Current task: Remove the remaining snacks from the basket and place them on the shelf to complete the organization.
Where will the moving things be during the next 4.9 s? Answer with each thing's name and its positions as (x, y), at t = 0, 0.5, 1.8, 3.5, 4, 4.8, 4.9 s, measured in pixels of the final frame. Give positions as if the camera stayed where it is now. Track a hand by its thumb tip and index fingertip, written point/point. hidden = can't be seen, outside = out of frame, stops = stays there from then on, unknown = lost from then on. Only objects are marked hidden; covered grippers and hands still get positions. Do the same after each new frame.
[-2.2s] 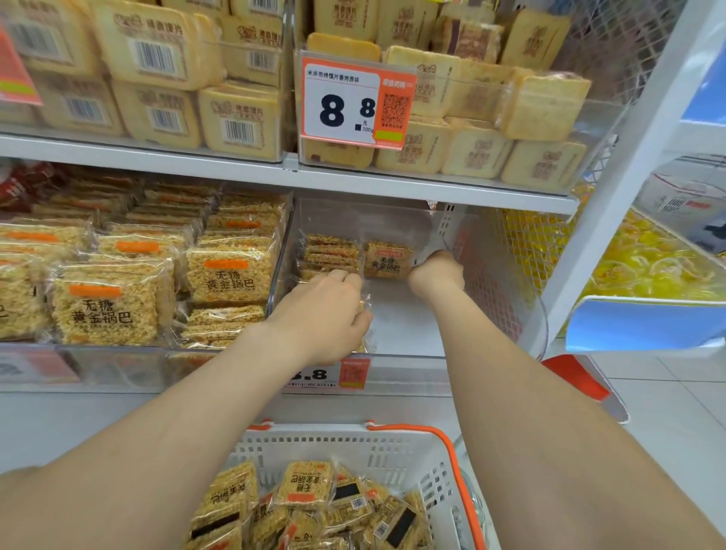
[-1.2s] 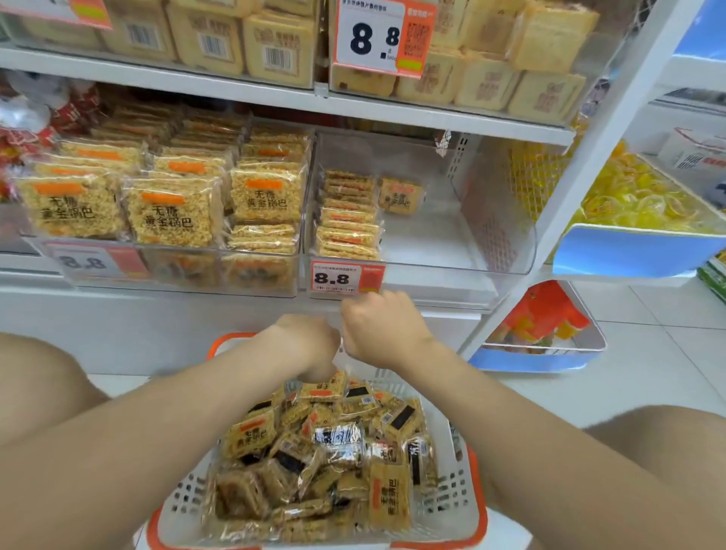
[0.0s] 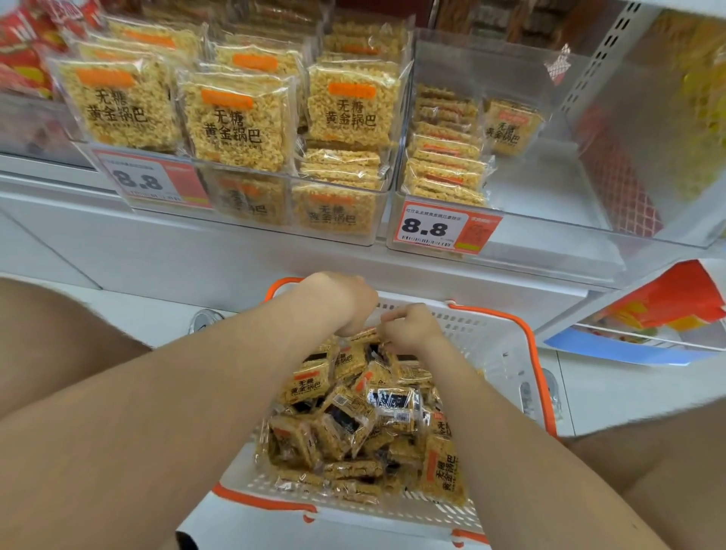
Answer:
small rice cracker packet with orange label: (363, 342) (368, 360) (504, 159) (507, 137) (522, 137) stops
left hand: (342, 311)/(352, 313) (350, 346)/(365, 320) (487, 131)/(479, 108) (501, 182)/(464, 142) (513, 187)/(505, 168) (402, 340)/(389, 340) (398, 343)/(390, 346)
right hand: (382, 330)/(379, 324) (374, 351)/(366, 339) (514, 129)/(501, 131) (521, 138)/(511, 135) (555, 142)/(519, 148) (477, 339)/(465, 341) (469, 354)/(458, 354)

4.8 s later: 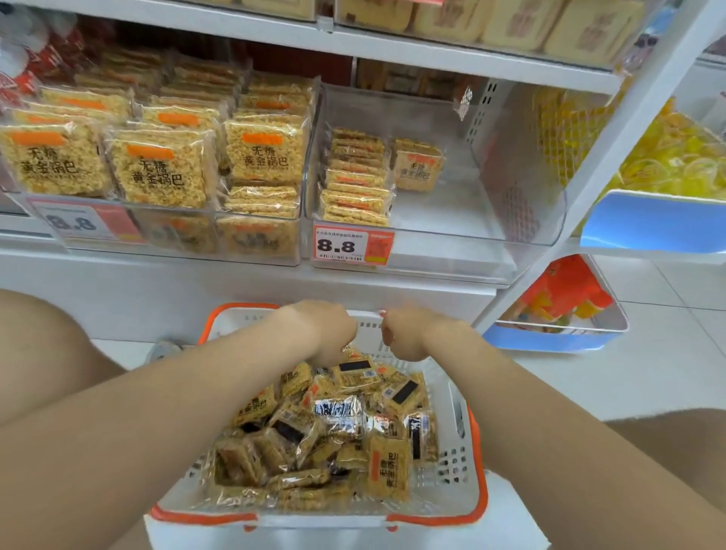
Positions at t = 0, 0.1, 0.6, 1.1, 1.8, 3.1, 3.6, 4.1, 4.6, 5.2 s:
small rice cracker packet with orange label: (403, 394) (403, 394) (387, 382) (370, 370) (331, 333) (421, 175) (413, 171) (417, 172) (410, 169) (415, 173)
left hand: (333, 348)/(323, 350) (331, 352)/(324, 355) (341, 346)/(337, 353) (298, 354)/(326, 333) (329, 339)/(333, 309) (401, 203)/(377, 174) (403, 207)/(372, 179) (403, 205)/(368, 189) (408, 204)/(379, 177) (403, 202)/(372, 194)
right hand: (404, 341)/(396, 344) (401, 356)/(393, 358) (395, 406)/(378, 373) (378, 358)/(365, 342) (359, 299)/(347, 306) (442, 176)/(444, 162) (434, 167)/(466, 155) (437, 184)/(445, 180) (430, 179)/(430, 184) (431, 191)/(439, 193)

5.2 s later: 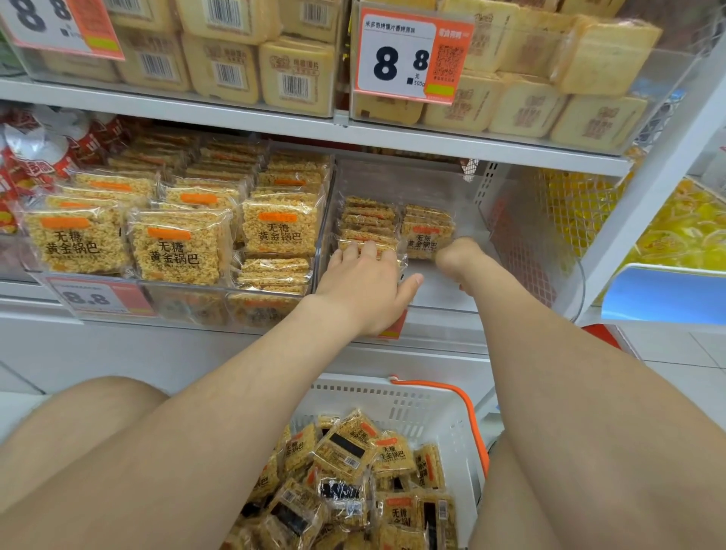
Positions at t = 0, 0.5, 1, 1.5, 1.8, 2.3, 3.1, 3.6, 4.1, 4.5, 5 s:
small rice cracker packet with orange label: (345, 451) (345, 451) (345, 451) (346, 443) (347, 438) (332, 426) (331, 325) (420, 224) (431, 257) (422, 249) (423, 249)
left hand: (416, 277)/(384, 264) (394, 271)/(396, 259) (370, 386)/(357, 391) (325, 435)/(328, 439) (293, 437)/(308, 441) (265, 433)/(297, 421) (301, 327)/(304, 293) (348, 266)/(362, 223) (419, 295)/(392, 273) (421, 308)/(392, 265) (425, 313)/(392, 263)
right hand: (443, 257)/(451, 258) (436, 246)/(440, 248) (406, 339)/(419, 363) (377, 468)/(364, 467) (347, 479)/(344, 450) (338, 443)/(328, 427) (328, 330)/(331, 291) (437, 206)/(444, 194) (445, 253)/(452, 239) (425, 244)/(468, 218) (448, 250)/(455, 246)

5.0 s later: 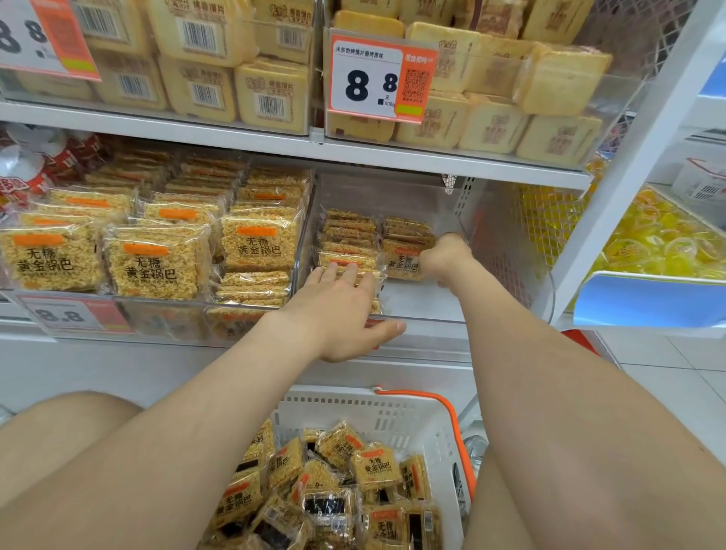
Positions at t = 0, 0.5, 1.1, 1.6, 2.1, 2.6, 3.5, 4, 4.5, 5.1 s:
small rice cracker packet with orange label: outside outside outside outside outside (354, 420) (418, 251) (403, 270) stops
left hand: (402, 323)/(371, 274) (381, 315)/(371, 293) (357, 450)/(347, 434) (345, 462)/(341, 461) (325, 439)/(352, 436) (356, 467)/(351, 397) (368, 308)/(366, 257) (370, 326)/(370, 303) (367, 324)/(372, 295) (379, 322)/(377, 289)
right hand: (427, 260)/(434, 256) (399, 251)/(397, 258) (404, 441)/(408, 450) (401, 537)/(367, 504) outside/(358, 519) (361, 439)/(368, 398) (436, 240)/(435, 224) (417, 270)/(428, 259) (434, 266)/(440, 258) (429, 269)/(425, 266)

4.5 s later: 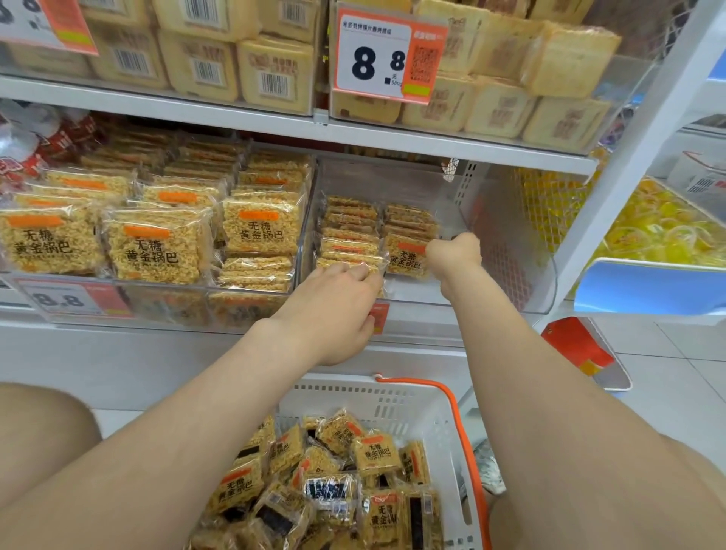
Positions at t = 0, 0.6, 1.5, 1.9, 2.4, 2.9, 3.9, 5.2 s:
large rice cracker packet with orange label: hidden hidden hidden hidden hidden hidden (176, 479) (204, 385)
left hand: (371, 309)/(375, 281) (383, 307)/(380, 275) (251, 450)/(244, 455) outside (160, 525)/(164, 536) (169, 507)/(173, 518) (178, 461)/(166, 474) (174, 392)/(178, 371)
right hand: (437, 253)/(442, 245) (432, 256)/(428, 253) (309, 433)/(312, 451) outside outside outside (145, 528)/(160, 457) (201, 380)/(200, 374)

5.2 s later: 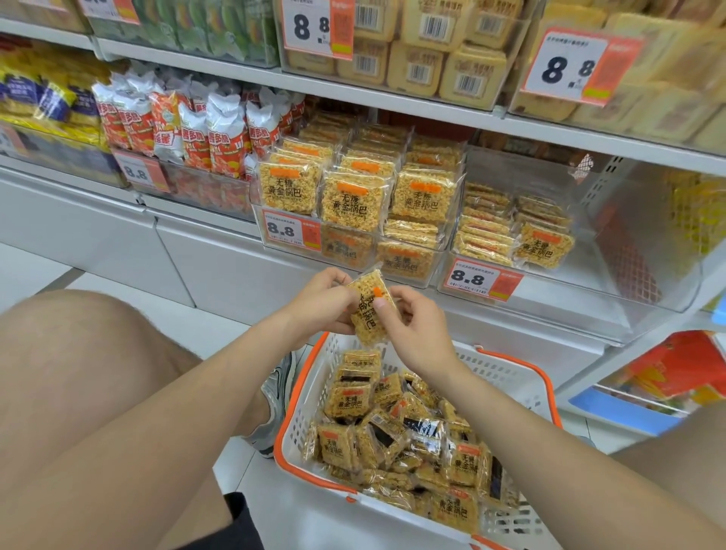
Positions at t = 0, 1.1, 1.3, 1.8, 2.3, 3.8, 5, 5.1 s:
large rice cracker packet with orange label: (370, 306) (412, 194) (408, 198) (405, 199) (419, 200) stops
large rice cracker packet with orange label: (349, 399) (349, 399) (349, 399) (349, 399) (349, 399) (311, 375) (482, 260) (510, 232)
left hand: (354, 305)/(355, 292) (386, 219)/(362, 186) (381, 222)/(368, 184) (380, 226)/(376, 173) (315, 307)/(326, 303) (292, 356)/(315, 349) (437, 231)/(452, 206) (452, 232)/(480, 206)
right hand: (378, 298)/(375, 296) (447, 186)/(429, 160) (435, 202)/(424, 184) (427, 211)/(415, 182) (359, 310)/(362, 322) (344, 357)/(323, 360) (477, 224)/(490, 248) (524, 206)/(528, 220)

